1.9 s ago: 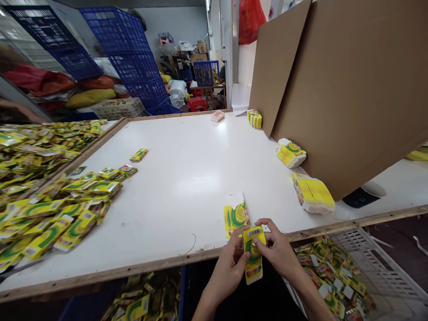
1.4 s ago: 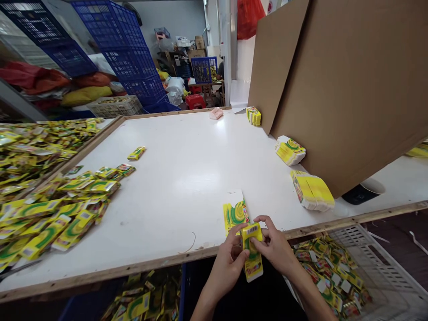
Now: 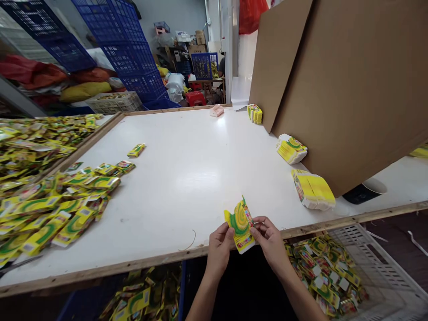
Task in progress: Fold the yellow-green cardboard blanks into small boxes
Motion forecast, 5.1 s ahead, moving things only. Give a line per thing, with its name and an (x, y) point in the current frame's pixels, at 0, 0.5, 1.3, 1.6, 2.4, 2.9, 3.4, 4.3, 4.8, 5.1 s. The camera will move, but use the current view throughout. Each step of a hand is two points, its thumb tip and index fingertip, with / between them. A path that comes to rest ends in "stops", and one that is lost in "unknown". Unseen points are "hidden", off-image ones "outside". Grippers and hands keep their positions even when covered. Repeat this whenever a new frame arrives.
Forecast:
yellow-green cardboard box blank: (241, 226) (238, 234) (242, 251) (242, 241) (250, 250) (253, 259) (254, 257) (252, 252) (279, 251) hidden
left hand: (235, 227)/(239, 220) (231, 237)/(242, 224) (236, 250)/(247, 239) (240, 245)/(244, 232) (243, 241)/(236, 217) (251, 257)/(246, 236) (253, 257)/(247, 224) (251, 251)/(251, 228) (252, 236)/(254, 221) (252, 240)/(245, 215)
right hand: (251, 226)/(252, 223) (249, 235)/(250, 228) (248, 245)/(236, 244) (249, 244)/(239, 235) (256, 242)/(249, 219) (259, 240)/(254, 238) (262, 233)/(255, 217) (253, 242)/(250, 221) (281, 232)/(277, 233) (277, 228)/(276, 224)

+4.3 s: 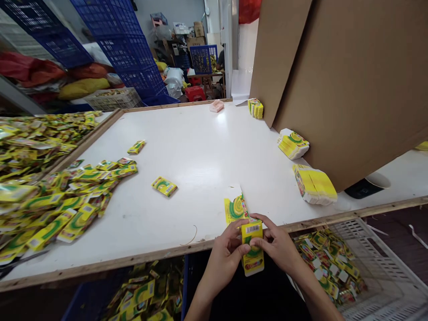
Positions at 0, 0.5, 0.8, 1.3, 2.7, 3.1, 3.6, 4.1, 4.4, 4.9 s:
yellow-green cardboard box blank: (252, 247) (279, 245) hidden hidden hidden hidden hidden hidden hidden hidden
yellow-green cardboard box blank: (235, 206) (235, 206) (238, 209) (242, 219) (251, 248) (255, 257) (252, 243) (252, 245) (254, 251) hidden
left hand: (251, 246)/(251, 223) (252, 231)/(254, 216) (252, 235)/(245, 211) (234, 219)/(235, 207) (247, 242)/(243, 225) (251, 252)/(243, 216) (251, 241)/(250, 220) (252, 244)/(251, 220) (255, 247)/(253, 222) (248, 232)/(247, 213)
right hand: (253, 237)/(250, 216) (281, 227)/(278, 228) (278, 223)/(277, 219) (255, 216)/(253, 213) (259, 230)/(252, 215) (261, 230)/(257, 237) (259, 233)/(253, 218) (254, 235)/(255, 221) (260, 229)/(256, 225) (262, 219)/(262, 214)

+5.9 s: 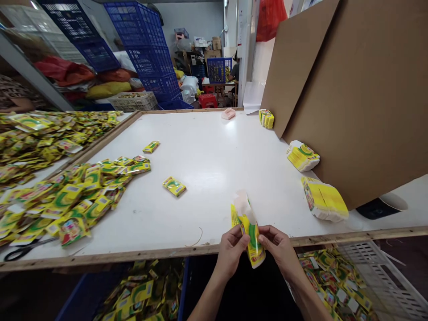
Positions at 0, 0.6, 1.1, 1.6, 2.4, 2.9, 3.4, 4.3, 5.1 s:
yellow-green cardboard box blank: (249, 235) (256, 243) (263, 256) (260, 252) (302, 243) hidden hidden hidden hidden
yellow-green cardboard box blank: hidden (244, 213) (244, 213) (244, 213) (244, 213) (247, 218) (248, 233) (256, 241) (263, 259)
left hand: (250, 237)/(253, 224) (253, 240)/(247, 218) (260, 251)/(256, 223) (258, 247)/(257, 224) (262, 239)/(258, 218) (251, 236)/(248, 217) (239, 234)/(253, 223) (253, 239)/(244, 215) (257, 250)/(255, 230)
right hand: (257, 236)/(254, 233) (263, 238)/(259, 221) (269, 233)/(260, 220) (261, 242)/(258, 229) (295, 242)/(297, 242) (255, 219)/(256, 221) (256, 231)/(256, 233) (261, 235)/(261, 216) (271, 231)/(263, 222)

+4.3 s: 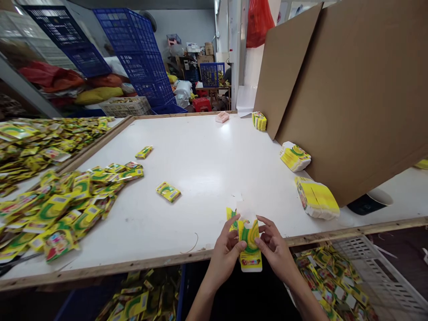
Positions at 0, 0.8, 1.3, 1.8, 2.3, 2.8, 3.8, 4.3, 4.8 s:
yellow-green cardboard box blank: (249, 243) (256, 262) (252, 255) (259, 258) hidden hidden hidden hidden hidden
yellow-green cardboard box blank: (232, 216) (232, 216) (232, 216) (232, 216) (239, 220) (244, 228) (253, 246) (246, 241) (249, 245)
left hand: (248, 242)/(240, 218) (252, 253)/(250, 232) (251, 253)/(254, 231) (258, 250)/(256, 230) (252, 246)/(249, 225) (237, 230)/(237, 217) (243, 242)/(252, 228) (247, 244)/(250, 230) (246, 240)/(231, 220)
right hand: (257, 237)/(256, 218) (265, 233)/(259, 224) (254, 243)/(254, 231) (264, 235)/(256, 230) (258, 226)/(259, 221) (256, 229)/(255, 223) (257, 241)/(248, 236) (252, 244)/(242, 240) (255, 238)/(256, 224)

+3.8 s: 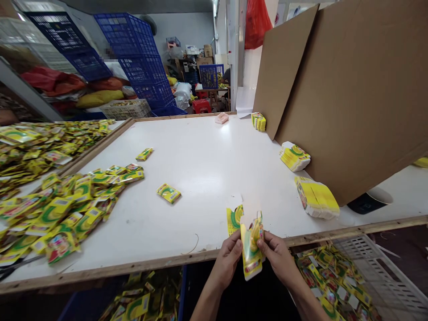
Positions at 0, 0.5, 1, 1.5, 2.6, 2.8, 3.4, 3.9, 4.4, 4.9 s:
yellow-green cardboard box blank: (251, 246) (244, 241) (248, 245) (253, 265) (248, 254) (250, 261) hidden hidden hidden hidden
yellow-green cardboard box blank: (235, 218) (235, 218) (235, 218) (235, 218) (235, 218) (235, 218) (240, 221) (246, 226) (242, 238) (239, 235)
left hand: (242, 242)/(252, 228) (246, 244)/(249, 231) (246, 241)/(231, 221) (251, 255)/(249, 241) (249, 250)/(248, 228) (250, 250)/(248, 231) (245, 241)/(244, 220) (235, 228)/(233, 215) (238, 250)/(245, 230) (239, 234)/(241, 229)
right hand: (257, 241)/(247, 236) (252, 244)/(242, 241) (255, 238)/(255, 224) (258, 240)/(253, 247) (250, 243)/(251, 230) (257, 238)/(252, 232) (286, 234)/(284, 230) (257, 223)/(256, 219) (251, 234)/(251, 233) (248, 239)/(251, 245)

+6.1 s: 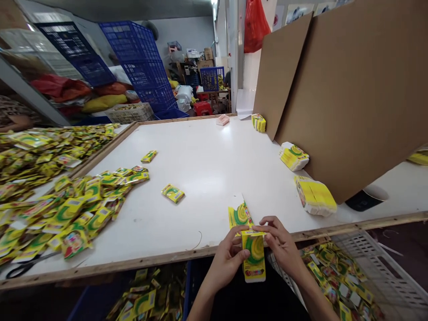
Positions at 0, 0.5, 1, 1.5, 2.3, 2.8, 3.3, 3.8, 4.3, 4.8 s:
yellow-green cardboard box blank: (239, 215) (239, 215) (239, 215) (241, 217) (239, 231) (240, 228) (249, 256) (248, 251) (250, 253) hidden
left hand: (252, 251)/(250, 229) (256, 252)/(252, 224) (254, 247)/(251, 225) (243, 237)/(243, 218) (236, 230)/(242, 218) (240, 229)/(228, 213) (247, 248)/(242, 227) (249, 246)/(249, 230) (251, 244)/(250, 227) (248, 238)/(249, 222)
right hand: (266, 233)/(253, 230) (258, 243)/(255, 228) (257, 235)/(254, 227) (283, 228)/(282, 220) (246, 230)/(245, 225) (249, 232)/(251, 225) (254, 233)/(251, 239) (251, 241)/(247, 230) (256, 235)/(249, 226) (284, 224)/(283, 222)

